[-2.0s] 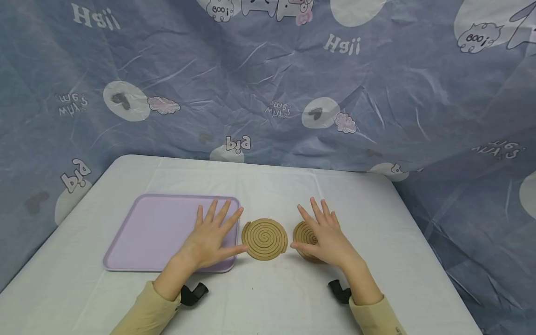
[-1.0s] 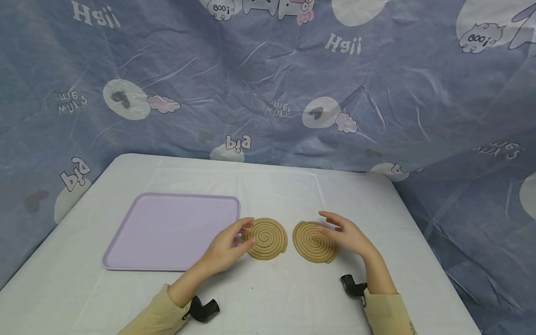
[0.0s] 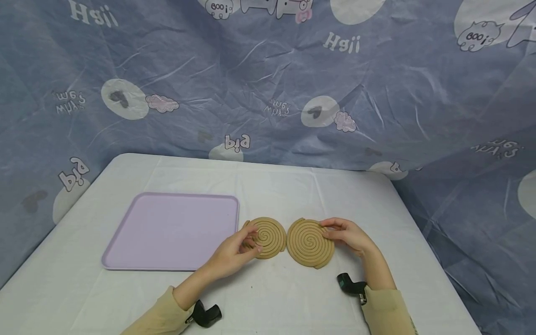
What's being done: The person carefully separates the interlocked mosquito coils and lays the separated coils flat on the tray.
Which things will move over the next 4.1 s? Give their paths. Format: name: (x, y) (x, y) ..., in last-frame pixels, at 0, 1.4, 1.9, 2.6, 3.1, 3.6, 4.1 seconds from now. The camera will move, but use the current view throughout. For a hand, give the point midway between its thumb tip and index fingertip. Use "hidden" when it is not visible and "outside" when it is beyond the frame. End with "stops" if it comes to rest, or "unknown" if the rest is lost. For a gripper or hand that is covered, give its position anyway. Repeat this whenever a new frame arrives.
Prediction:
tan spiral mosquito coil: (310, 243) (278, 235) (271, 229) (267, 232) (264, 233) (266, 235) (268, 229)
tan spiral mosquito coil: (310, 243) (278, 235) (271, 229) (267, 232) (264, 233) (266, 235) (268, 229)
left hand: (266, 238) (266, 240) (257, 227) (262, 233) (264, 233) (267, 235) (270, 235)
right hand: (327, 231) (300, 223) (294, 225) (291, 228) (285, 228) (279, 233) (275, 237)

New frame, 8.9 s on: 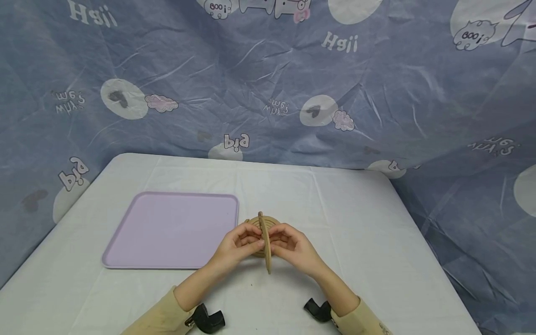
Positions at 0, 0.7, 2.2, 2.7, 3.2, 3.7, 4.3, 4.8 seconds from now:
tan spiral mosquito coil: (266, 242) (269, 242) (274, 240) (276, 243) (275, 243) (276, 245) (275, 246) (277, 252)
tan spiral mosquito coil: (265, 242) (265, 242) (262, 243) (255, 248) (255, 246) (254, 248) (253, 248) (247, 249)
left hand: (268, 240) (268, 243) (257, 227) (252, 225) stops
right hand: (274, 241) (275, 242) (281, 237) (284, 239) (284, 234) stops

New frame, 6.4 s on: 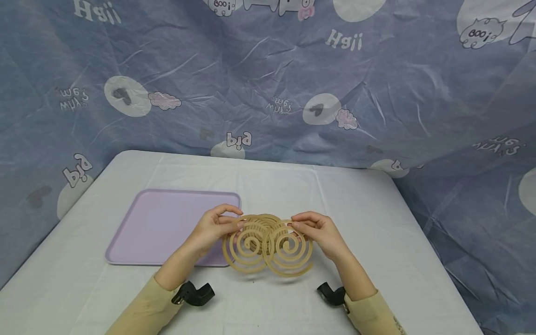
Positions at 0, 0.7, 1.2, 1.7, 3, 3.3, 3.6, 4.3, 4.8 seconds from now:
tan spiral mosquito coil: (289, 247) (289, 235) (290, 227) (289, 226) (245, 208) (233, 208) (225, 211) (218, 213) (213, 213)
tan spiral mosquito coil: (248, 245) (248, 230) (248, 221) (247, 218) (173, 196) (163, 201) (160, 206) stops
left hand: (248, 221) (244, 212) (242, 209) (239, 208) (163, 191) (155, 195) (151, 199) (144, 196) (143, 193)
right hand: (300, 223) (305, 216) (309, 212) (309, 211) (268, 195) (255, 195) (245, 198) (239, 203) (239, 204)

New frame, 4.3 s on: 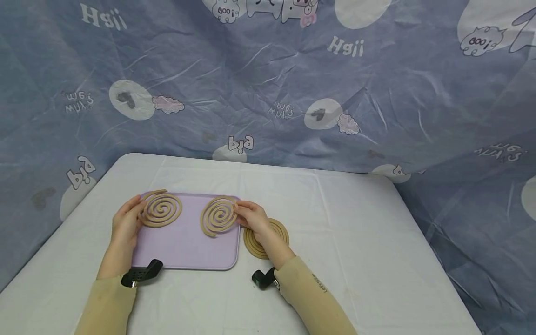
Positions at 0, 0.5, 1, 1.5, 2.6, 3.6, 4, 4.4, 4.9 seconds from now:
tan interlocked double mosquito coil: (265, 239) (265, 239) (265, 239) (265, 239) (265, 238) (267, 232) (268, 227) (271, 223) (265, 212)
left hand: (146, 198) (145, 195) (174, 192) (243, 207) (257, 221) (256, 222) (254, 218) (258, 215) (268, 211)
right hand: (241, 206) (240, 208) (261, 203) (293, 209) (288, 227) (291, 220) (294, 216) (289, 218) (276, 221)

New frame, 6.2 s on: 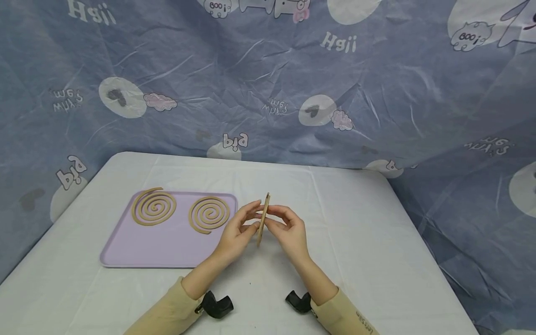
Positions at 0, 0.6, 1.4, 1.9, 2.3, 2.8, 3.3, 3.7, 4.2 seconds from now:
left hand: (267, 214) (266, 217) (267, 213) (267, 217) (266, 218) (265, 221) (267, 221) (267, 223) (265, 226)

